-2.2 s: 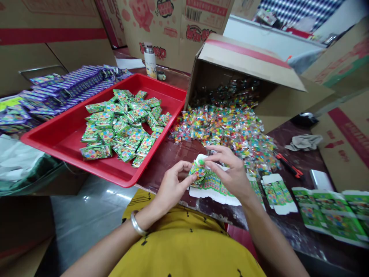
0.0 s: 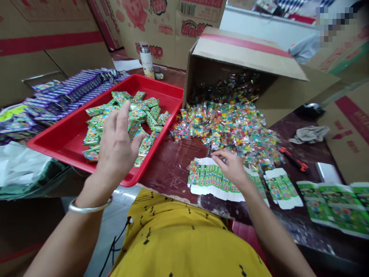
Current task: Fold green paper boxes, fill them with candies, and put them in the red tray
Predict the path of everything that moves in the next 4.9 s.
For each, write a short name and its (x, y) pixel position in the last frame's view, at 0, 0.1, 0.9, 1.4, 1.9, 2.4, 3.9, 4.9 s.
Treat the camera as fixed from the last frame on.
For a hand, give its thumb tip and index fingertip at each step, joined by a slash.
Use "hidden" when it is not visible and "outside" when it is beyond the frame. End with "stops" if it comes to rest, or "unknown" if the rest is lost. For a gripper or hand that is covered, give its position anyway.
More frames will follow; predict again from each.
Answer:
green paper candy box: (194, 174) (194, 174) (197, 172) (191, 176) (190, 176) (191, 181) (191, 178) (191, 185)
left hand: (150, 136)/(142, 113) (170, 150)/(168, 134) (194, 177)/(190, 172) (192, 177)/(199, 164) (192, 181)/(200, 164) (194, 183)/(202, 176) (191, 174)/(187, 165) (187, 182)/(182, 175)
right hand: (214, 155)/(211, 154) (208, 158)/(205, 157) (199, 158)/(203, 159) (202, 169)/(200, 156) (198, 182)/(194, 160) (199, 187)/(202, 182) (195, 164)/(197, 163) (188, 153)/(188, 153)

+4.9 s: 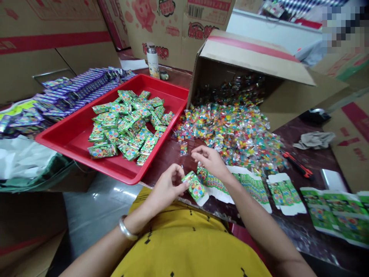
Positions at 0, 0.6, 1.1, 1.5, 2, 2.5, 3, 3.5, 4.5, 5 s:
green paper candy box: (194, 186) (182, 170) (191, 170) (191, 169) (195, 177) (194, 175) (194, 178) hidden hidden hidden
clear packet of colorful candies: (184, 149) (194, 143) (198, 150) hidden hidden hidden hidden hidden hidden hidden
left hand: (190, 183)/(185, 176) (183, 173)/(184, 164) (192, 173)/(194, 165) (192, 173)/(193, 163) (195, 177)/(194, 166) (194, 177)/(189, 161) (194, 179)/(194, 167) (181, 152)/(174, 124) (203, 177)/(209, 168) (202, 173)/(204, 169)
right hand: (192, 154)/(191, 154) (198, 141)/(199, 139) (202, 146)/(201, 149) (198, 156)/(195, 159) (199, 168)/(197, 168) (196, 164)/(199, 164) (203, 164)/(197, 169) (208, 164)/(209, 159) (210, 176)/(207, 161) (207, 176)/(212, 161)

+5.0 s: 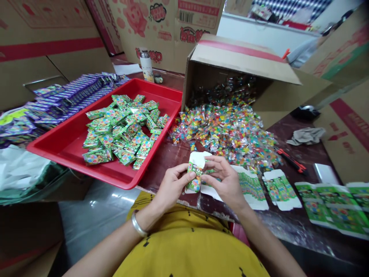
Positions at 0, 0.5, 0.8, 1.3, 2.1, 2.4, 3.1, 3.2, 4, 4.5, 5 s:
green paper candy box: (195, 176) (196, 174) (195, 179) (194, 181) (181, 171) (182, 172) (186, 169) (187, 170) (192, 174) (193, 174) (190, 176)
clear packet of colorful candies: (193, 146) (193, 146) (193, 146) (193, 146) (193, 146) (193, 145) (189, 159) hidden hidden hidden hidden
left hand: (197, 174)/(200, 170) (194, 175)/(191, 160) (193, 175)/(191, 166) (192, 177)/(191, 161) (181, 177)/(177, 164) (182, 176)/(179, 173) (182, 178)/(185, 167) (185, 178)/(188, 168) (193, 177)/(189, 165) (192, 179)/(187, 159) (190, 181)/(191, 164)
right hand: (202, 176)/(207, 161) (200, 169)/(202, 160) (200, 168)/(204, 166) (197, 166)/(201, 169) (206, 151)/(205, 152) (191, 147)/(193, 146) (196, 159)/(186, 157) (195, 158)/(187, 154) (197, 166)/(197, 166) (194, 162)/(199, 163) (193, 172)/(195, 170)

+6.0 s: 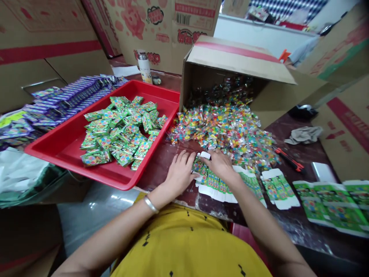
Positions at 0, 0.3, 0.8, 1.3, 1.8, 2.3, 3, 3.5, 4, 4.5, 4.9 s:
green paper candy box: (199, 165) (199, 165) (201, 163) (195, 175) (194, 172) (199, 171) (195, 178) (194, 178) (191, 179) (192, 165) (192, 163)
clear packet of colorful candies: hidden hidden hidden hidden hidden hidden hidden hidden (218, 139) (221, 131) (195, 152)
left hand: (196, 175)/(195, 154) (194, 175)/(192, 156) (197, 170)/(194, 164) (195, 180)/(203, 167) (198, 174)/(201, 172) (196, 174)/(190, 153) (194, 174)/(186, 162) (192, 176)/(192, 159) (189, 171)/(180, 167) (192, 169)/(190, 164) (193, 169)/(191, 162)
right hand: (202, 158)/(208, 154) (200, 159)/(208, 155) (206, 150)/(208, 154) (209, 163)/(204, 153) (204, 174)/(208, 162) (202, 166)/(203, 156) (197, 164)/(202, 164) (196, 167)/(197, 167) (217, 140)/(215, 136) (225, 125)/(224, 126) (199, 148)/(197, 150)

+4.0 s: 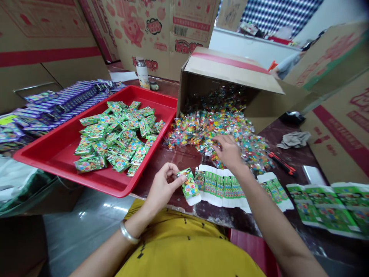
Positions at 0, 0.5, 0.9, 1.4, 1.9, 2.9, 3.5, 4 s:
green paper candy box: (189, 185) (189, 170) (190, 168) (191, 173) (189, 174) (145, 123) (130, 124) (130, 124)
clear packet of colorful candies: (215, 144) (218, 137) (192, 157) hidden hidden hidden hidden hidden
left hand: (186, 177)/(178, 173) (189, 175)/(188, 169) (191, 174)/(189, 167) (192, 177)/(189, 162) (189, 179)/(182, 165) (149, 131)/(147, 120) (197, 190)/(195, 166) (200, 181)/(196, 177)
right hand: (213, 146)/(212, 141) (221, 132)/(220, 132) (196, 153)/(194, 155) (195, 165)/(193, 161) (188, 164)/(192, 164) (202, 168)/(206, 148) (199, 173)/(201, 165) (205, 165)/(209, 167)

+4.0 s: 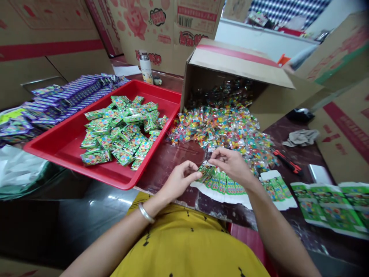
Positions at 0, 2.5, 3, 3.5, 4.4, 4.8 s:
green paper candy box: (205, 172) (195, 177) (193, 185) (188, 167) (196, 169) (199, 173)
left hand: (203, 177)/(199, 173) (202, 199)/(197, 166) (198, 184)/(196, 171) (188, 173)/(183, 161) (194, 175)/(193, 162) (198, 179)/(195, 158)

